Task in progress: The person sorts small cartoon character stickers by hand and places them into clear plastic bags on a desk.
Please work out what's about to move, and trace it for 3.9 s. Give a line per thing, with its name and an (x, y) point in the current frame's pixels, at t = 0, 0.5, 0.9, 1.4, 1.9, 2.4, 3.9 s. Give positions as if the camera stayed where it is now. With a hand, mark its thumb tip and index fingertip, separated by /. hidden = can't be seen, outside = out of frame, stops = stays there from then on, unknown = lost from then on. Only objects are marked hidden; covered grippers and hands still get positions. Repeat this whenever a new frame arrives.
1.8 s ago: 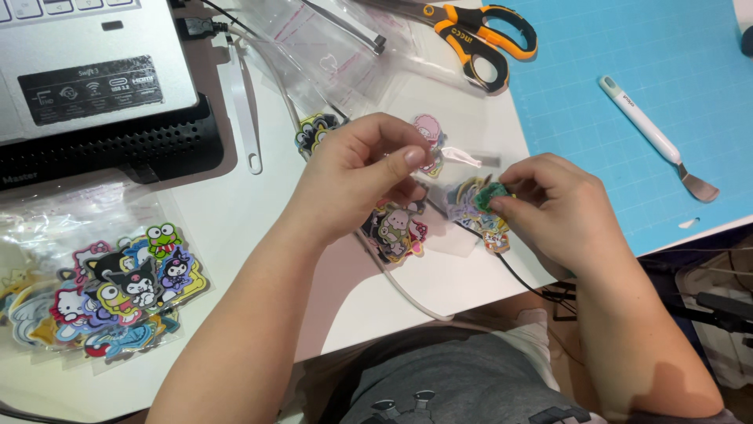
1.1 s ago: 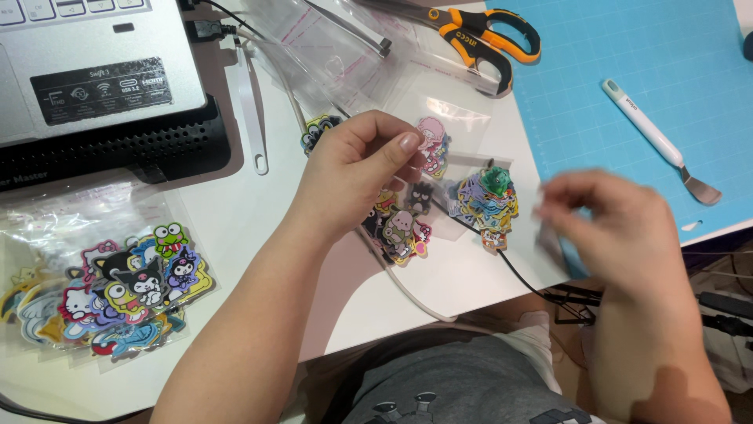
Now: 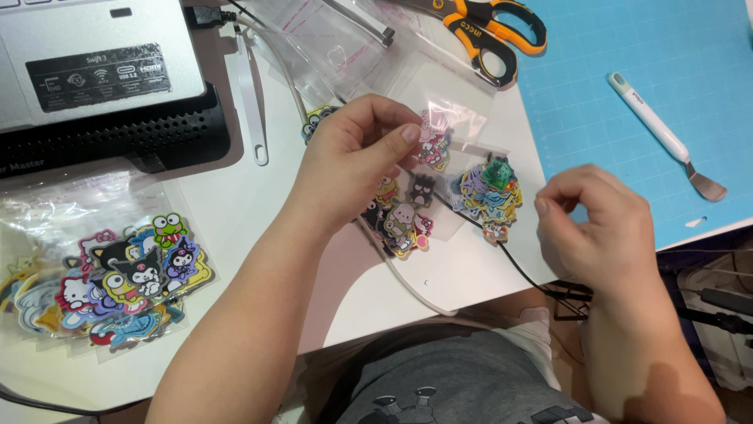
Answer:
clear plastic bag: (441, 147) (440, 159) (445, 161) (484, 215) (471, 127) (464, 99) (451, 159)
left hand: (417, 133)/(416, 129) (414, 129)/(414, 127) (423, 138)/(418, 130) (465, 214)/(453, 188) (427, 144)/(403, 104) (407, 126)/(375, 78) (444, 161)/(424, 142)
right hand: (545, 206)/(540, 209) (470, 319)/(444, 298) (518, 341)/(496, 329) (524, 208)/(539, 172) (586, 157)/(599, 161) (492, 309)/(504, 307) (513, 177)/(520, 169)

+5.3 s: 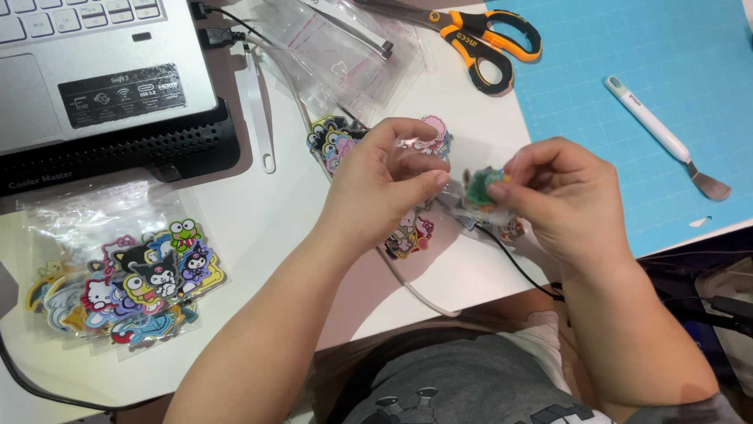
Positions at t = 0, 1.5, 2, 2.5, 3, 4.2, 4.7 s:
clear plastic bag: (473, 186) (445, 140) (443, 138) (442, 138) (444, 141) (424, 114) (434, 116)
green character sticker: (484, 187) (429, 139) (428, 134) (464, 133) (433, 137) (481, 173) (481, 173)
dark purple character sticker: hidden hidden hidden hidden hidden (513, 147) (481, 112)
left hand: (443, 178)/(435, 138) (413, 151)/(403, 128) (417, 151)/(402, 125) (413, 147)/(399, 119) (416, 148)/(400, 128) (380, 131)/(383, 114) (403, 139)/(392, 117)
right hand: (490, 187)/(514, 172) (493, 153)/(480, 159) (447, 144)/(443, 119) (468, 133)/(463, 133) (458, 146)/(447, 145) (517, 138)/(496, 144) (495, 115)/(493, 87)

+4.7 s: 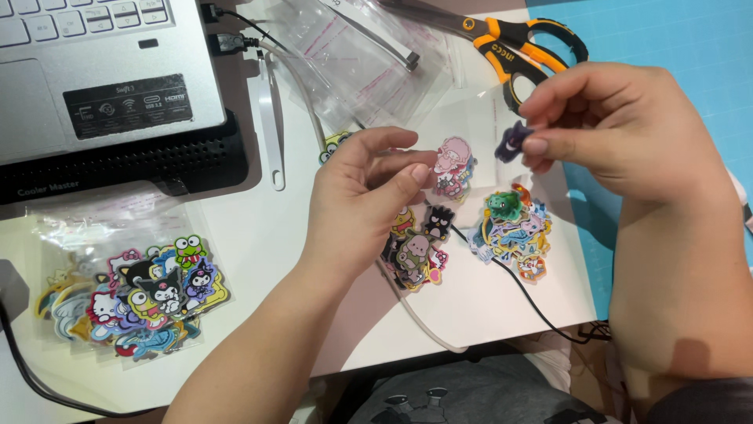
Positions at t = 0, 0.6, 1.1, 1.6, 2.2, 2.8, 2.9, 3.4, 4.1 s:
clear plastic bag: (459, 147) (465, 161) (487, 196) (497, 183) (497, 189) (423, 125) (428, 138) (462, 161) (480, 197)
green character sticker: (504, 206) (504, 206) hidden hidden hidden (496, 208) (511, 204) (517, 185) (461, 178)
dark purple character sticker: (513, 141) (467, 179) (445, 184) (451, 183) (424, 193) (369, 152) (374, 156) (395, 177) (417, 198)
left hand: (423, 170)/(413, 142) (436, 182)/(419, 148) (430, 202)/(424, 128) (439, 185)/(417, 135) (451, 196)/(444, 161) (395, 147)/(382, 131) (400, 151)/(389, 142) (430, 178)/(414, 150) (451, 201)/(445, 164)
right hand: (528, 146)/(529, 114) (485, 190)/(493, 179) (451, 190)/(445, 106) (457, 206)/(441, 136) (449, 209)/(438, 127) (511, 209)/(516, 206) (519, 204)/(517, 206) (530, 189)/(535, 158) (460, 185)/(456, 153)

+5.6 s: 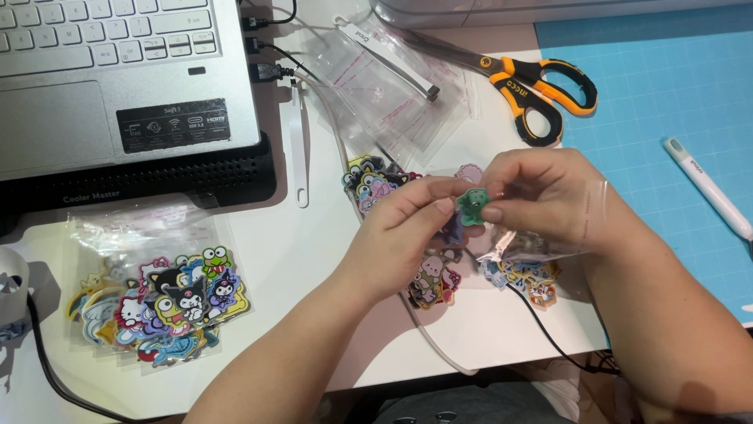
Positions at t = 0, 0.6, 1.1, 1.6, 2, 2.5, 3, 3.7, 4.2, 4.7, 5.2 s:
clear plastic bag: (524, 218) (536, 219) (521, 223) (459, 145) (485, 156) (507, 191) (522, 210) (530, 227) (549, 246) (546, 274) (553, 301)
green character sticker: (473, 206) (472, 200) (451, 202) (392, 155) (411, 161) (441, 180) (461, 194) (466, 204) (479, 220) (485, 228) (495, 249)
dark purple character sticker: (451, 230) (465, 235) (462, 236) (411, 190) (428, 187) (453, 212) (464, 222) (468, 231) hidden hidden hidden
brown character sticker: hidden hidden hidden hidden hidden (534, 235) (566, 229) (520, 232) (497, 253) (489, 285) (474, 299)
left hand: (450, 204)/(474, 191) (461, 215)/(474, 165) (461, 215)/(477, 174) (406, 169)/(415, 148) (425, 198)/(431, 156) (450, 218)/(467, 176) (453, 239)/(483, 190) (463, 245)/(496, 195) (473, 252)/(505, 206) (487, 244)/(521, 239) (488, 268)/(526, 250)
right hand: (486, 212)/(489, 200) (493, 209)/(496, 204) (474, 211)/(493, 210) (546, 189)/(540, 175) (527, 246)/(507, 224) (553, 239)/(552, 231) (587, 231)/(591, 228) (538, 241)/(546, 234) (529, 266)/(520, 254) (544, 292)/(519, 291) (511, 299)/(488, 304)

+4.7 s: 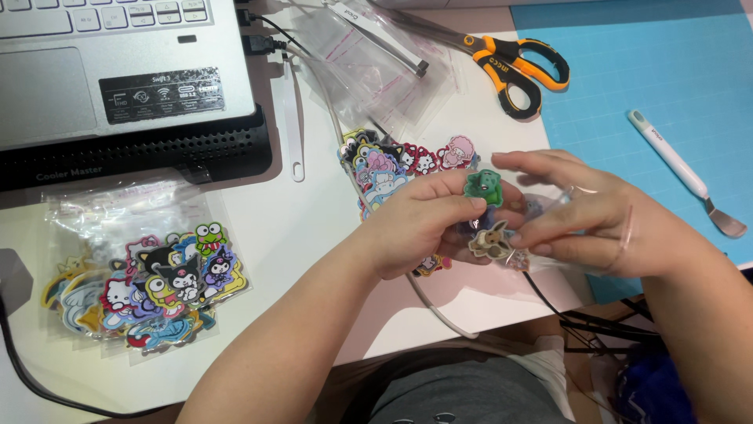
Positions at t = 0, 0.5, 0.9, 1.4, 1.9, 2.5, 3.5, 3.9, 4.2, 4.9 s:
clear plastic bag: (544, 226) (552, 251) (540, 254) (531, 258) (492, 159) (495, 181) (492, 200) (486, 195) (491, 185) (517, 195)
green character sticker: (484, 188) (492, 210) (490, 204) (506, 206) (435, 127) (444, 140) (450, 159) (429, 150) (428, 146) (447, 157)
dark purple character sticker: hidden hidden hidden hidden (423, 156) (439, 164) (442, 185) (424, 174) (424, 171) hidden
brown character sticker: (491, 243) (476, 258) (468, 247) (475, 250) (435, 189) (438, 195) hidden hidden hidden hidden
orange character sticker: hidden hidden hidden hidden hidden hidden (513, 187) (508, 196) (545, 205) (492, 185)
left hand: (487, 202)/(517, 197) (487, 228)/(521, 209) (485, 214)/(516, 198) (497, 218)/(519, 199) (450, 156)/(447, 133) (446, 170)/(458, 141) (479, 186)/(469, 150) (467, 173)/(449, 147) (467, 169)/(446, 143) (456, 177)/(474, 152)
right hand: (543, 243)/(519, 245) (512, 255)/(493, 258) (527, 262)/(485, 255) (520, 271)/(480, 254) (551, 206)/(546, 194) (540, 202)/(529, 194) (525, 193)/(538, 150) (520, 202)/(525, 162) (556, 206)/(560, 157) (503, 186)/(530, 131)

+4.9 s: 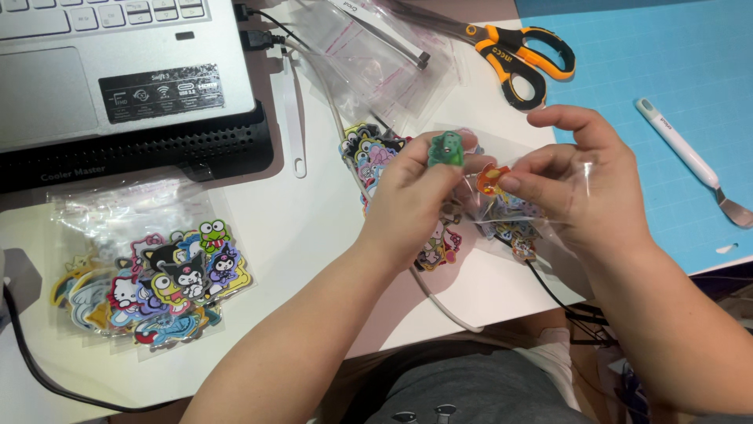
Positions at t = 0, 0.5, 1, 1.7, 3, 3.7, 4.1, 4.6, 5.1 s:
clear plastic bag: (518, 188) (526, 194) (546, 204) (538, 200) (546, 190) (534, 200) (545, 204) stops
green character sticker: (446, 151) (462, 155) (474, 165) (468, 161) (488, 166) (470, 166) (475, 172) stops
brown character sticker: hidden (465, 208) (477, 218) hidden (484, 216) (474, 219) (485, 221) (484, 235) (492, 229)
orange character sticker: (492, 179) (491, 178) (496, 185) (491, 213) (511, 177) (503, 192) (509, 188) (513, 181) (508, 173)
left hand: (455, 171)/(473, 145) (464, 176)/(489, 143) (475, 179)/(486, 179) (471, 169)/(489, 168) (486, 177)/(503, 187) (485, 176)/(501, 160) (493, 190)/(503, 165) (500, 197)/(491, 177) (494, 188)/(500, 194)
right hand: (503, 180)/(530, 123) (503, 181)/(537, 109) (500, 186)/(513, 182) (514, 190)/(526, 163) (530, 170)/(534, 166) (517, 211)/(523, 186) (527, 199)/(528, 197) (536, 181)/(533, 179) (527, 183)/(527, 180)

